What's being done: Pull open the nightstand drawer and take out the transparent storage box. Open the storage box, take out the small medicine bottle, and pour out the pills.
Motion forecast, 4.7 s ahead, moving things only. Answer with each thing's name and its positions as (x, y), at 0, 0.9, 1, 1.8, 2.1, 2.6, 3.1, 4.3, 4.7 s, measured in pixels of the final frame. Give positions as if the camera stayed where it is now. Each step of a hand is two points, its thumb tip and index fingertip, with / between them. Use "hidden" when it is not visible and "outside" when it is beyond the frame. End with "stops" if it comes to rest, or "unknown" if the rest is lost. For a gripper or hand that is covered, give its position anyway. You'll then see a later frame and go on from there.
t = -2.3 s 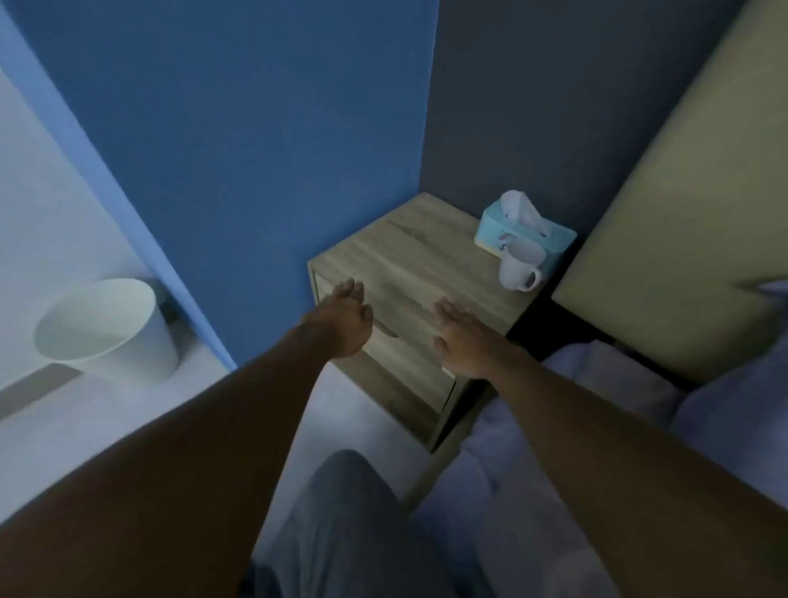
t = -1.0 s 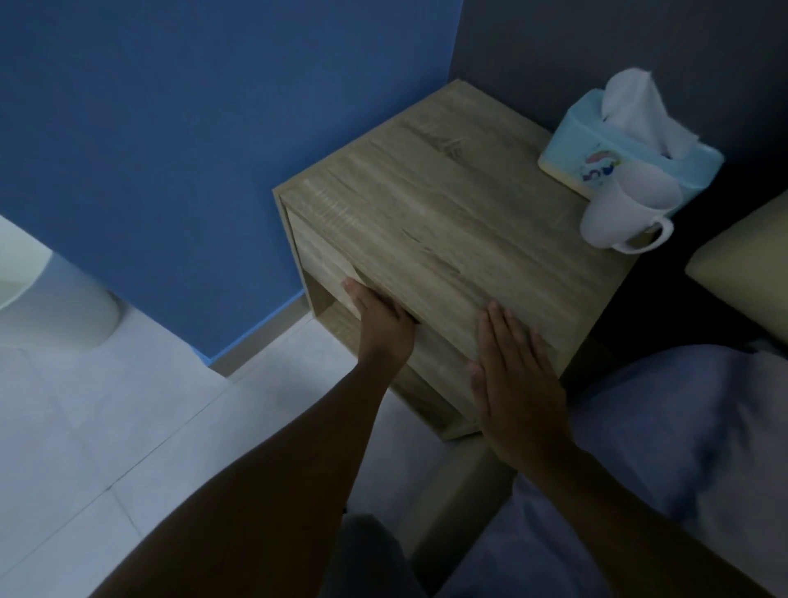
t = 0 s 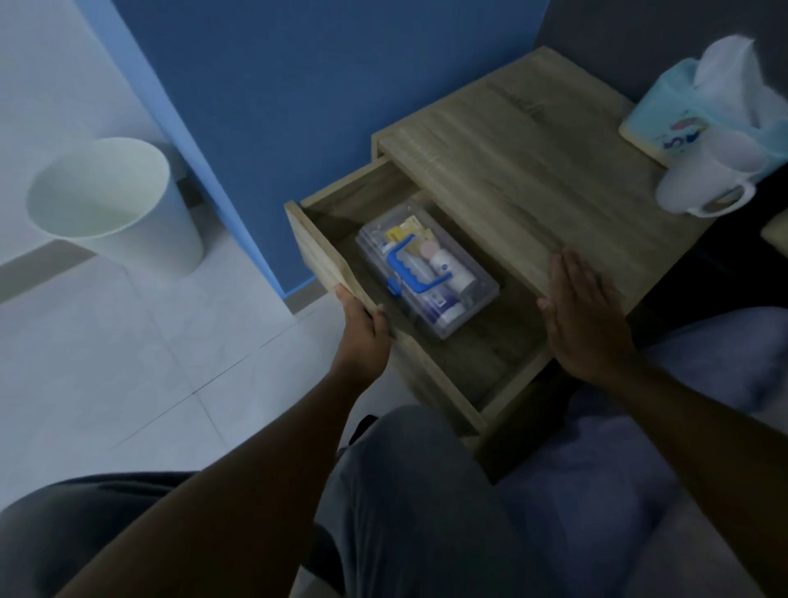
transparent storage box with blue handle: (426, 271) (426, 271) (426, 271) (408, 265) (423, 213) (483, 113) (472, 118) (472, 110) (468, 112)
left hand: (386, 303)/(351, 278) (380, 280)/(377, 226) (382, 259)/(379, 214) (377, 222)/(370, 225) (378, 134)/(362, 130) (437, 49)/(416, 54) (426, 62)/(408, 66) (436, 150)/(432, 147) (436, 167)/(423, 138)
right hand: (546, 297)/(559, 259) (426, 317)/(451, 265) (417, 320)/(456, 263) (409, 343)/(456, 261) (422, 292)/(487, 196) (483, 192)/(549, 90) (478, 183)/(529, 89) (488, 169)/(530, 111) (486, 170)/(527, 112)

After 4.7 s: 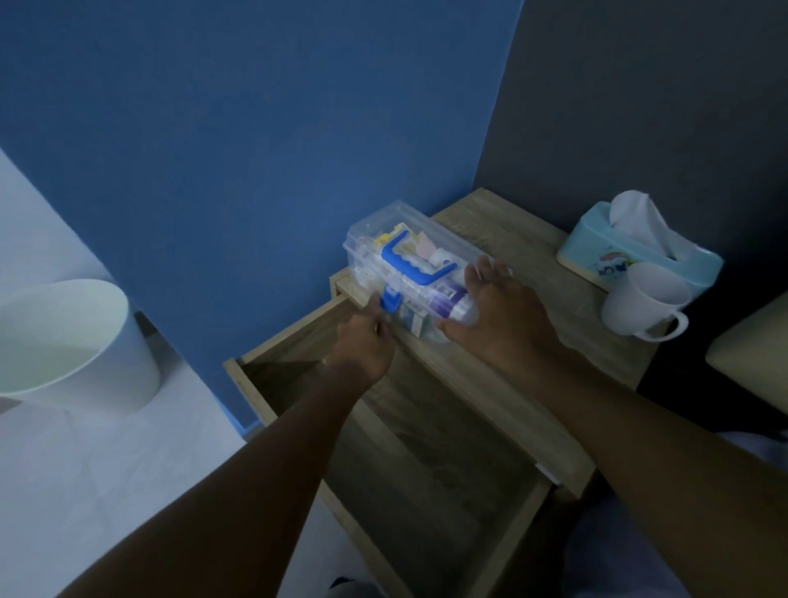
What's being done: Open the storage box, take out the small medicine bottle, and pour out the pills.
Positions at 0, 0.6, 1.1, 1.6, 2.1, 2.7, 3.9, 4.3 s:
transparent storage box with blue handle: (412, 269) (425, 274) (428, 276) (426, 276) stops
small clear pill bottle: hidden hidden hidden hidden hidden (436, 251) (513, 345) (511, 341)
pink bottle cap: (425, 248) (425, 248) (425, 248) (425, 248) (423, 247) (435, 243) (526, 339) (520, 334)
left hand: (388, 314)/(375, 285) (398, 317)/(380, 252) (381, 322)/(387, 256) (381, 320)/(385, 253) (377, 316)/(384, 251) (378, 318)/(383, 253) (507, 330)/(532, 345) (504, 329)/(524, 344)
right hand: (436, 318)/(468, 263) (501, 225)/(501, 205) (531, 232)/(562, 184) (512, 225)/(512, 195) (423, 250)/(426, 245) (430, 252)/(432, 229) (524, 338)/(519, 300) (519, 334)/(520, 333)

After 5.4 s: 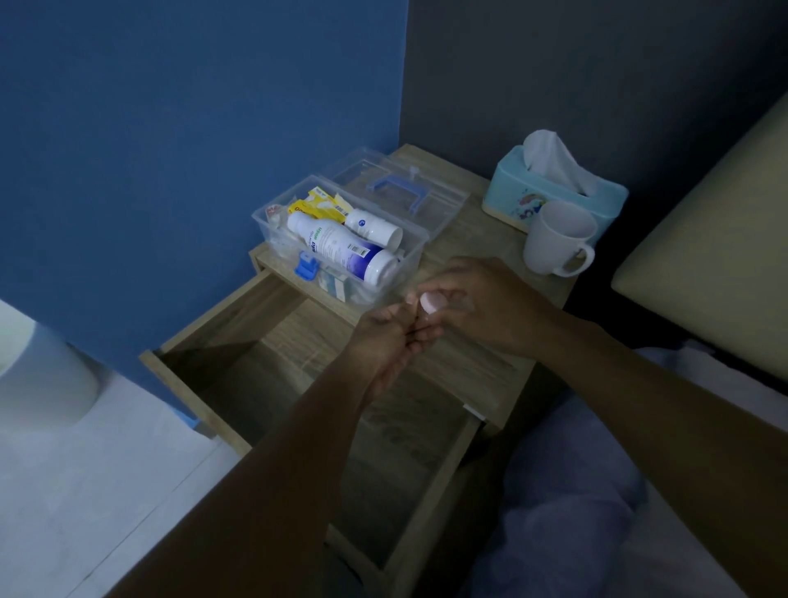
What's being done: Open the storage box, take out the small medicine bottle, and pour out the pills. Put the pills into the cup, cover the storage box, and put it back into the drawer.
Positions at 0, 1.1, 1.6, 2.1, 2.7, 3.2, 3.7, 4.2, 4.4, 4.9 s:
small clear pill bottle: (421, 308) (444, 331) (451, 328) stops
pink bottle cap: (432, 301) (489, 355) stops
white mug: (559, 238) (559, 238) (559, 238) (557, 233) (537, 242) (501, 267) (499, 284) (501, 280) (491, 280) (491, 280)
left hand: (415, 297)/(440, 309) (453, 332)/(442, 305) (436, 343)/(426, 304) (434, 348)/(424, 307) (435, 347)/(424, 306) (434, 347)/(423, 307) (434, 347)/(423, 307) (432, 350)/(422, 304) (393, 361)/(398, 321) (298, 285)/(269, 225)
right hand: (432, 308)/(418, 295) (485, 365)/(493, 349) (502, 352)/(510, 329) (540, 236)/(594, 198) (512, 253)/(563, 213) (478, 283)/(515, 238) (478, 301)/(514, 254) (476, 300)/(530, 248) (462, 268)/(505, 210) (414, 202)/(449, 208)

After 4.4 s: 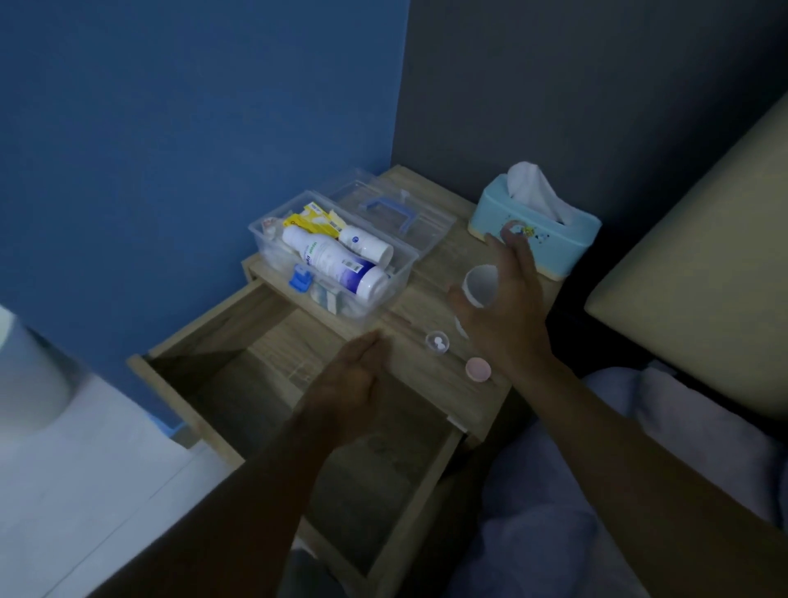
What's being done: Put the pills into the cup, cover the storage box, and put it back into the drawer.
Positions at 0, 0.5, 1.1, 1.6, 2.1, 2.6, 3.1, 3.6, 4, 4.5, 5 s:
transparent storage box with blue handle: (332, 254) (332, 254) (331, 250) (327, 242) (327, 242) (329, 243) (328, 243) (326, 244) (333, 245) (327, 262) (294, 363)
left hand: (382, 372)/(388, 334) (292, 295)/(267, 237) (291, 297)/(271, 235) (308, 301)/(279, 258) (301, 275)/(285, 267) (304, 269)/(296, 263) (299, 283)/(293, 258) (258, 255)/(257, 222) (284, 206)/(266, 202) (268, 217)/(263, 225) (214, 313)/(222, 326)
right hand: (450, 286)/(491, 235) (406, 223)/(439, 230) (455, 172)/(455, 175) (365, 282)/(367, 255) (347, 283)/(362, 257) (347, 281)/(364, 257) (348, 287)/(364, 263) (366, 261)/(366, 258) (360, 255)/(395, 235) (367, 275)/(387, 262) (335, 399)/(374, 360)

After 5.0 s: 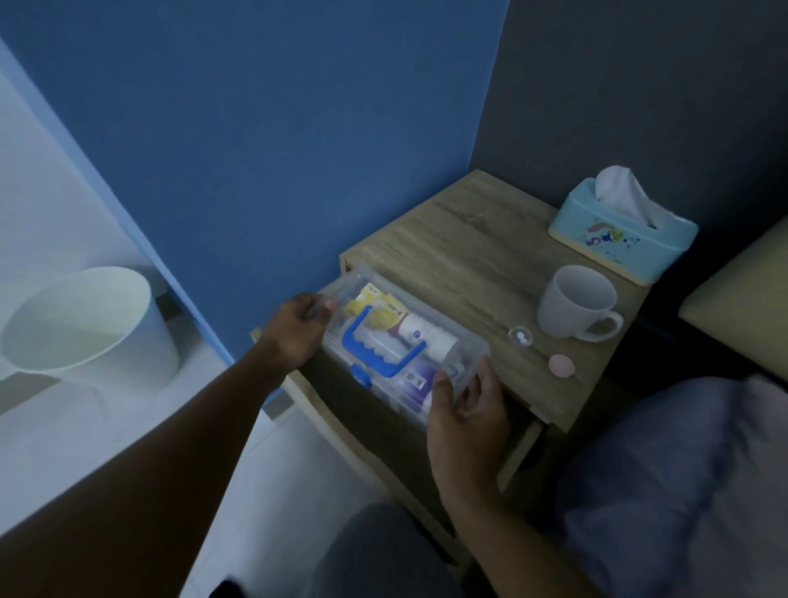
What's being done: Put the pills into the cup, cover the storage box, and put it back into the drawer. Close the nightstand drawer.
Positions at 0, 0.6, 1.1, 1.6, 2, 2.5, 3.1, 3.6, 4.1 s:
wooden nightstand drawer: (394, 413) (394, 413) (394, 413) (394, 413) (384, 396) (399, 386) (416, 363) (423, 353) (425, 356)
transparent storage box with blue handle: (398, 343) (404, 383) (403, 382) (400, 386) (400, 386) (400, 386) (400, 386) hidden hidden
left hand: (332, 295)/(333, 307) (359, 350)/(356, 347) (359, 359)/(348, 344) (345, 406)/(332, 354) (357, 431)/(316, 389) (386, 399)/(348, 367) (429, 355)/(383, 335) (444, 341)/(398, 322) (439, 356)/(400, 321)
right hand: (439, 375)/(472, 345) (432, 419)/(457, 397) (435, 415)/(459, 390) (501, 410)/(500, 362) (507, 413)/(510, 370) (510, 407)/(507, 372) stops

